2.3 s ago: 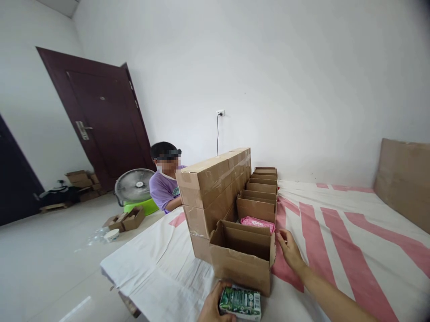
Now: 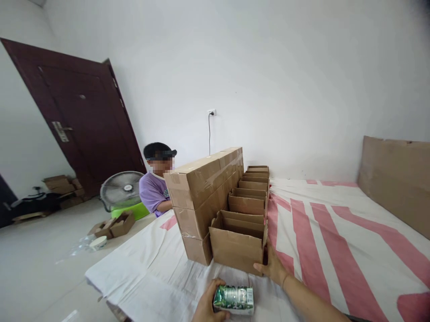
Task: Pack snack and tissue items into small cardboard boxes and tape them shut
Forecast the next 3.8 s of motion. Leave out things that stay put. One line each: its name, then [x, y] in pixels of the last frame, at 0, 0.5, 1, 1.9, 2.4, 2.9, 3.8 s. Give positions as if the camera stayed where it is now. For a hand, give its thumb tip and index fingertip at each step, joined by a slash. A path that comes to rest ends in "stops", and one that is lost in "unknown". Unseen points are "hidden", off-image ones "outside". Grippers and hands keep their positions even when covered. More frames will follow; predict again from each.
small green carton: [234, 299] [236, 272] [232, 273] [232, 275] [232, 276] [233, 273] [232, 268]
left hand: [222, 318]/[226, 287] [225, 283]/[230, 263] [224, 284]/[225, 260] [223, 286]/[225, 263] [224, 287]/[225, 264] [223, 286]/[225, 260] [226, 277]/[222, 255]

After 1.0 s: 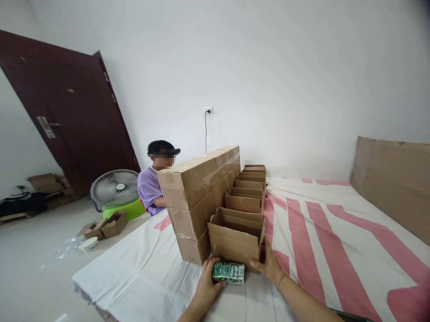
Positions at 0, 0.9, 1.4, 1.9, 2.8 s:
right hand: [252, 262]/[262, 232] [255, 215]/[263, 198] [256, 212]/[264, 198] [257, 212]/[260, 204] [262, 256]/[263, 244]

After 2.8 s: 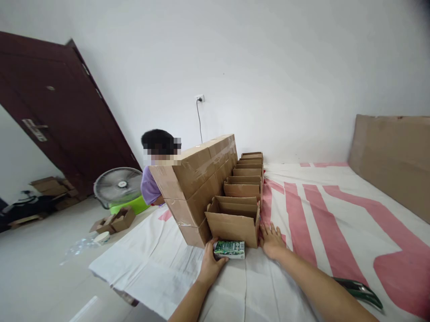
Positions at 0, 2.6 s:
right hand: [260, 237]/[261, 226] outside

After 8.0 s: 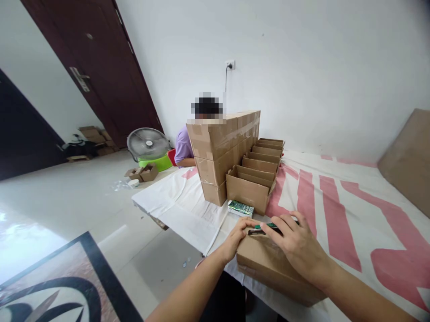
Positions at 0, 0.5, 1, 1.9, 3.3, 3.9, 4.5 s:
small cardboard box with clear tape: [277, 267] [279, 263] [279, 261] [274, 251] [268, 249] [271, 250] [273, 252]
green utility knife: [270, 229] [281, 233] [299, 236] [359, 286] [394, 308] stops
right hand: [277, 230]/[264, 225] [292, 237]/[275, 229] [309, 242]/[288, 235] [379, 303]/[358, 279] outside outside [297, 275]/[294, 248]

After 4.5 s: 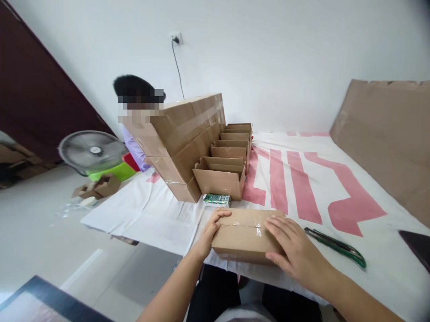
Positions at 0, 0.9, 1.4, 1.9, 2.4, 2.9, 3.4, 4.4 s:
small cardboard box with clear tape: [247, 235] [257, 238] [257, 242] [260, 245] [254, 238] stops
yellow snack box: hidden hidden [251, 249] [251, 249] [251, 249] [251, 249] [253, 243] [256, 234]
left hand: [220, 221]/[230, 215] [217, 230]/[218, 210] [226, 254]/[222, 250] [219, 276]/[243, 263] [218, 258]/[217, 254] [221, 266]/[216, 252] unknown
right hand: [269, 249]/[264, 226] [288, 245]/[293, 222] [294, 268]/[289, 255] [293, 313]/[270, 260] [292, 277]/[289, 260] [287, 265]/[288, 246] [286, 259]/[287, 247] [285, 255]/[288, 242]

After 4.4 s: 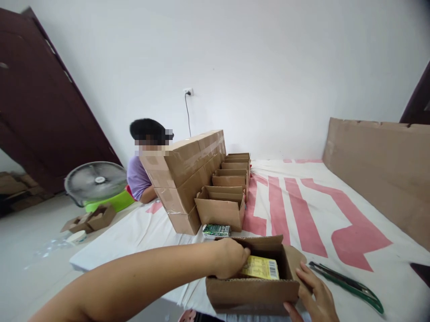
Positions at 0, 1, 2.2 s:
small cardboard box with clear tape: [254, 276] [254, 270] [254, 258]
yellow snack box: [256, 267] [239, 204] [234, 177]
left hand: [230, 273]/[247, 256] [233, 196]/[228, 185] [231, 175]/[232, 174]
right hand: [290, 296]/[291, 278] [303, 269]/[301, 254] [240, 177]/[243, 174]

